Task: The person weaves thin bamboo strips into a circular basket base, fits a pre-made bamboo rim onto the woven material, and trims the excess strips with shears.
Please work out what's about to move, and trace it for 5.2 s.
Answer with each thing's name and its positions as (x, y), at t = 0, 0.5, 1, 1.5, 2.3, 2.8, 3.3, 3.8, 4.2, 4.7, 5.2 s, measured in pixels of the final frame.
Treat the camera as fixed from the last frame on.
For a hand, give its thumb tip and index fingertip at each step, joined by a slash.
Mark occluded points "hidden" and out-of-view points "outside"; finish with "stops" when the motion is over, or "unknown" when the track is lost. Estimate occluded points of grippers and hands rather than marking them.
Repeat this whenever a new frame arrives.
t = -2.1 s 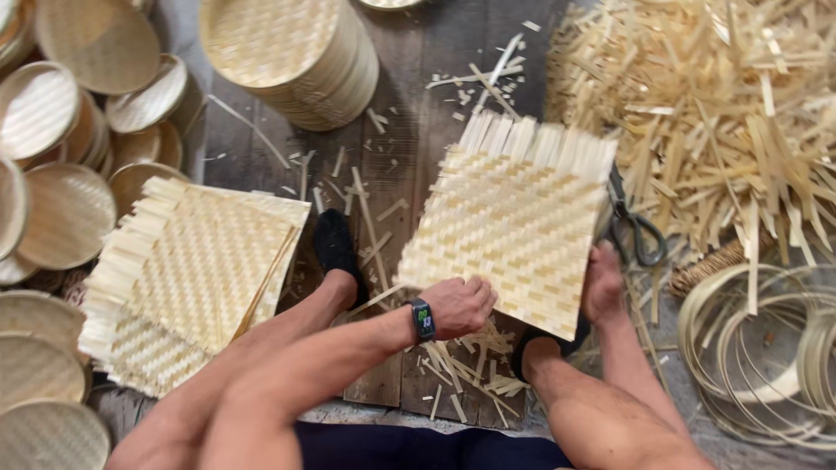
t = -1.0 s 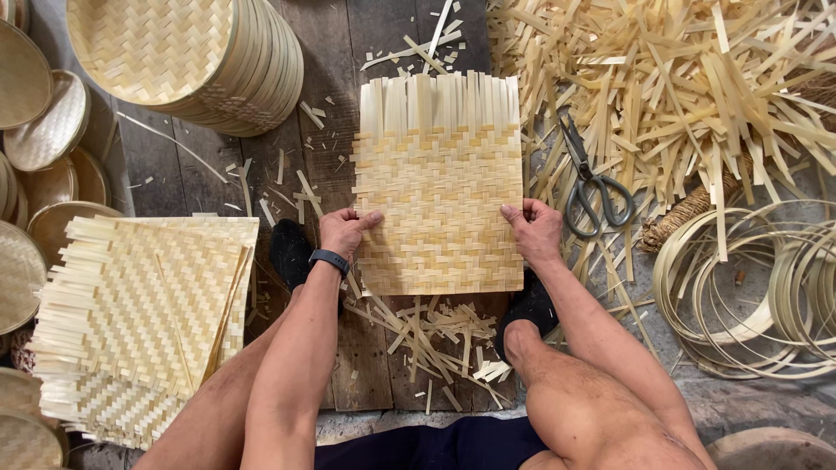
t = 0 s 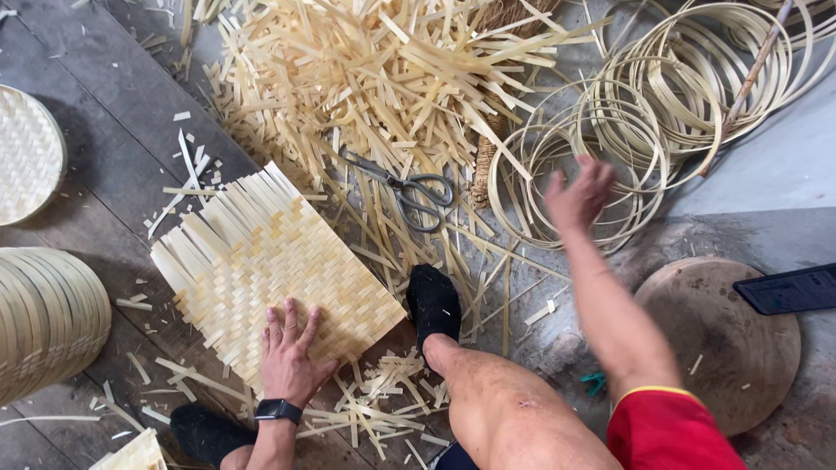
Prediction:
woven bamboo mat: (277, 281) (287, 279) (298, 262) stops
bamboo rim hoop: hidden (610, 169) (307, 307) (329, 360) (328, 343) (301, 325) (283, 275) (275, 288) (284, 279) (308, 277) (308, 274)
left hand: (337, 362)/(318, 305) (343, 347)/(318, 302) (156, 323)/(197, 320) (199, 347)/(221, 371) (196, 350)/(201, 385) (160, 353)/(197, 364) (184, 357)/(216, 372) (166, 374)/(183, 352) (198, 336)/(206, 332) (243, 327)/(236, 328) (246, 323)/(237, 321)
right hand: (557, 173)/(580, 160) (591, 179)/(576, 178) (368, 262)/(330, 217) (294, 288)/(303, 302) (300, 261)/(357, 272) (314, 240)/(352, 264) (349, 214)/(347, 246) (329, 225)/(325, 242) (329, 241)/(322, 224) (351, 240)/(349, 229) (348, 239)/(348, 228)

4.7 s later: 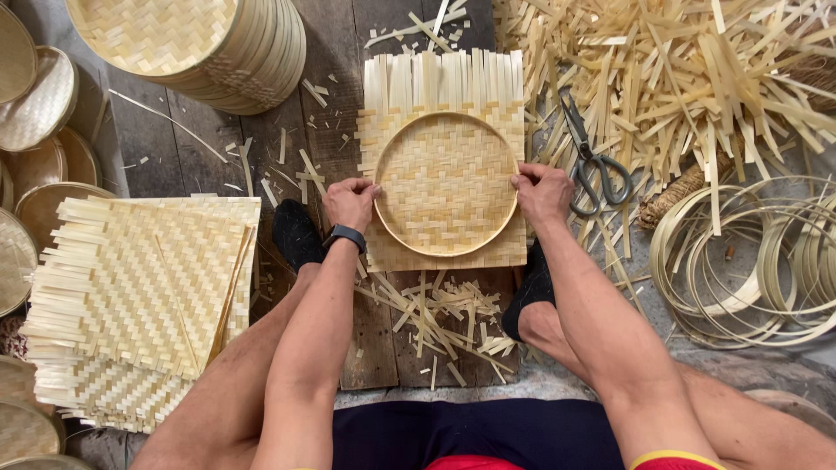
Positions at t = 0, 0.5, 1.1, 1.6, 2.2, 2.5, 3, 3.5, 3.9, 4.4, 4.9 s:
woven bamboo mat: (444, 163) (444, 163) (444, 163) (444, 163) (451, 164) (450, 160) (446, 189) (441, 188) (439, 176) (426, 207) (456, 192)
bamboo rim hoop: (447, 184) (447, 181) (447, 188) (446, 189) (453, 188) (451, 185) (446, 193) (441, 193) (440, 179) (426, 208) (455, 200)
left hand: (376, 187)/(369, 184) (378, 186)/(371, 179) (378, 191)/(373, 186) (378, 193)/(371, 189) (437, 116)/(440, 115) (438, 111)/(439, 108) (441, 109)/(435, 125) (403, 101)/(401, 99) (342, 168)/(343, 175) (352, 195)/(355, 196) (334, 161)/(382, 170)
right hand: (518, 178)/(521, 167) (516, 175)/(520, 166) (515, 181)/(520, 171) (515, 182)/(522, 173) (420, 256)/(419, 205) (428, 194)/(432, 162) (472, 104)/(470, 123) (488, 116)/(486, 142) (593, 104)/(615, 121) (501, 227)/(509, 220) (568, 167)/(528, 166)

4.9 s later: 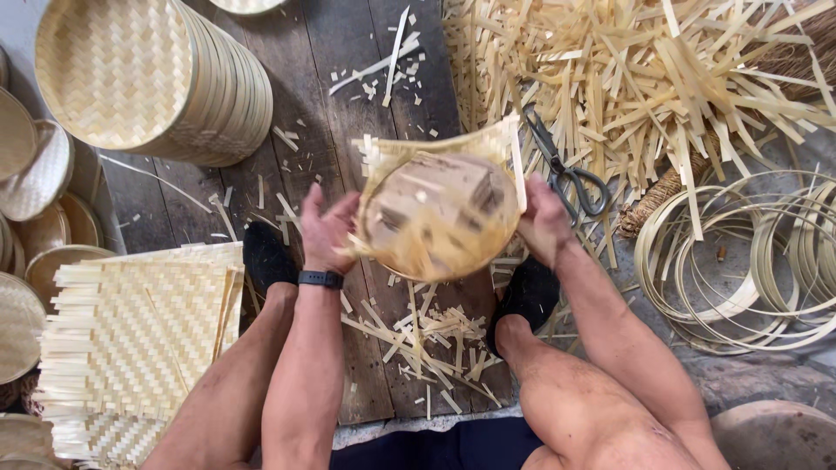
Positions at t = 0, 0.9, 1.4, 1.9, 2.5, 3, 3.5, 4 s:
woven bamboo mat: (438, 209) (435, 225) (427, 229) (429, 228) (432, 231) (436, 231) (444, 233) (442, 235)
bamboo rim hoop: (438, 217) (432, 224) (427, 231) (431, 230) (437, 231) (440, 233) stops
round wooden mold with block handle: (435, 206) (435, 213) (428, 223) (434, 222) (439, 224) (442, 227) stops
metal shears: (559, 167) (555, 188) (543, 220) (519, 205) (514, 199) (500, 192) (504, 192) (506, 195)
left hand: (315, 193)/(363, 196) (465, 257)/(440, 187) (465, 239)/(407, 183) (459, 249)/(426, 187) (452, 260)/(445, 190) (438, 272)/(462, 201) (480, 239)/(434, 186) (470, 260)/(456, 193)
right hand: (534, 177)/(499, 178) (560, 227)/(574, 213) (534, 238)/(554, 224) (532, 214)/(552, 214) (523, 211)/(550, 203) (510, 204)/(539, 192) (523, 208)/(541, 192) (520, 208)/(543, 201)

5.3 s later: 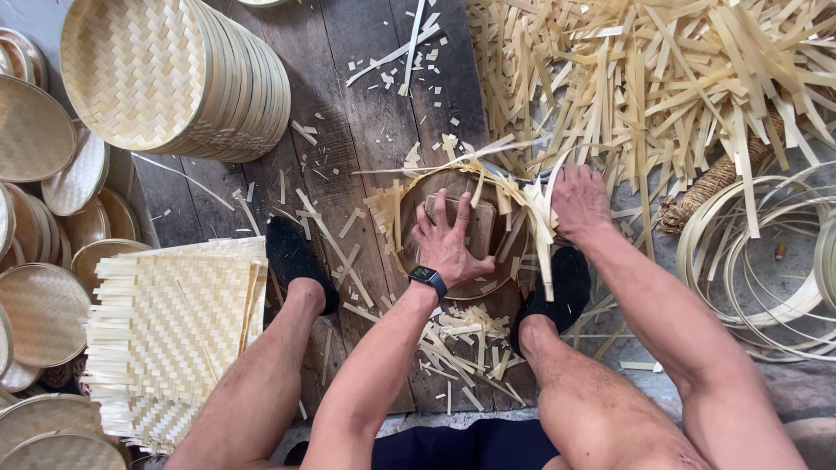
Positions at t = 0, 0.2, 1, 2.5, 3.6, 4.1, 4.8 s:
woven bamboo mat: (460, 232) (457, 231) (456, 233) (451, 236) (452, 235) (456, 196) (457, 239)
bamboo rim hoop: (461, 234) (457, 233) (456, 235) (451, 236) (452, 235) (456, 196) (457, 239)
round wooden mold with block handle: (462, 231) (458, 231) (457, 232) (452, 236) (452, 235) (456, 197) (455, 241)
metal shears: (529, 185) (568, 217) (542, 195) (527, 192) (547, 185) (683, 234) (651, 124)
pile of bamboo offcuts: (660, 78) (660, 78) (660, 78) (660, 78) (660, 78) (660, 78) (708, 28)
left hand: (489, 265)/(466, 193) (475, 273)/(472, 198) (501, 255)/(464, 194) (468, 283)/(459, 195) (477, 272)/(474, 208) (477, 193)/(421, 165) (454, 240)/(415, 230)
right hand: (571, 194)/(569, 180) (585, 188)/(589, 193) (566, 188)/(574, 196) (584, 186)/(587, 198) (569, 184)/(586, 193) (644, 241)/(670, 256) (631, 136)/(673, 151)

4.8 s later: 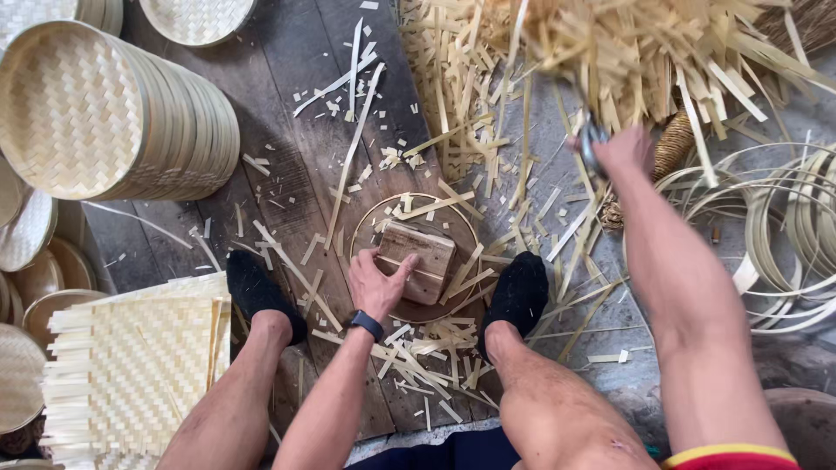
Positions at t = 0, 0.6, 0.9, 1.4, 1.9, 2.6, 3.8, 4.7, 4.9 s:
woven bamboo mat: (417, 257) (428, 259) (429, 258) (422, 257) (429, 260) (422, 240) (393, 215) (385, 232) (391, 232)
bamboo rim hoop: (417, 257) (428, 259) (429, 258) (422, 257) (429, 260) (422, 240) (393, 215) (385, 232) (391, 232)
round wooden mold with block handle: (417, 258) (423, 262) (423, 262) (420, 261) (426, 261) (420, 242) (447, 239) hidden hidden
metal shears: (589, 131) (557, 175) stops
short bamboo strip: (460, 200) (465, 201) (467, 199) (498, 181) hidden hidden hidden hidden hidden
pile of bamboo offcuts: (614, 46) (588, 71) stops
left hand: (413, 259)/(375, 251) (425, 194)/(416, 189) (424, 191)/(415, 186) (360, 251)/(354, 253) (365, 252)/(360, 249) (395, 291)/(398, 286) (344, 234)/(344, 203) (311, 195)/(322, 204) (344, 188)/(336, 181)
right hand: (573, 142)/(613, 153) (473, 236)/(481, 238) (474, 233)/(484, 231) (489, 172)/(506, 168) (484, 245)/(484, 245) (475, 258)/(476, 266) (466, 262)/(474, 204) (483, 265)/(482, 256) (491, 269)/(489, 263)

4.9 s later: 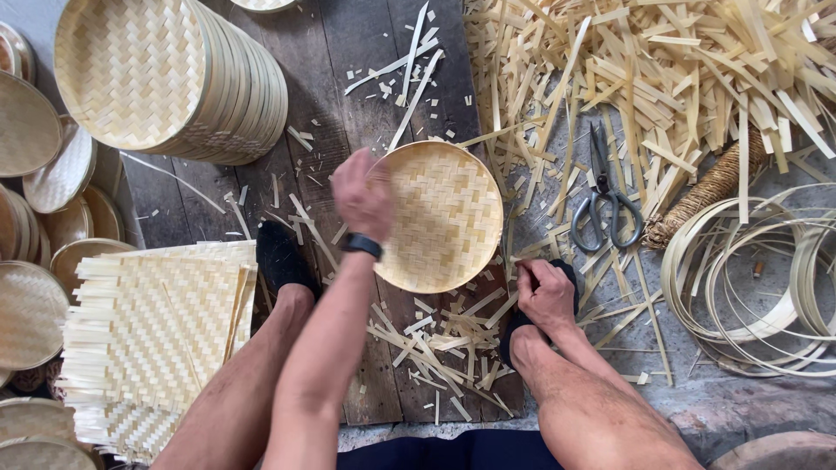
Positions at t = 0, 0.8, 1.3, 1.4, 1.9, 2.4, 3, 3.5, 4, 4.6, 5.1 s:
woven bamboo mat: (431, 217) (195, 45) (112, 55) (112, 55) (134, 65) stops
bamboo rim hoop: (431, 217) (195, 45) (112, 55) (112, 55) (134, 65) stops
woven bamboo mat: (157, 326) (157, 326) (157, 326) (157, 326) (157, 326) (165, 324) (177, 324) (164, 320) (221, 236) (437, 188) (439, 183)
left hand: (393, 166)/(384, 159) (222, 140)/(228, 120) (163, 131)/(172, 111) (165, 132)/(173, 111) (208, 226)/(183, 201) (250, 330)/(210, 330) (228, 332)/(189, 330) (201, 330)/(205, 332) (202, 377)/(178, 345) (379, 226)/(338, 214) (378, 220)/(371, 221)
right hand: (524, 268)/(523, 262) (523, 258)/(523, 252) (520, 253)/(522, 248) (520, 252)/(521, 247) (522, 251)/(523, 248) (529, 246)/(530, 240) (533, 247)/(532, 241) (531, 247)/(530, 241) (519, 245)/(521, 241) (512, 216)/(513, 209) (511, 215)/(515, 213)

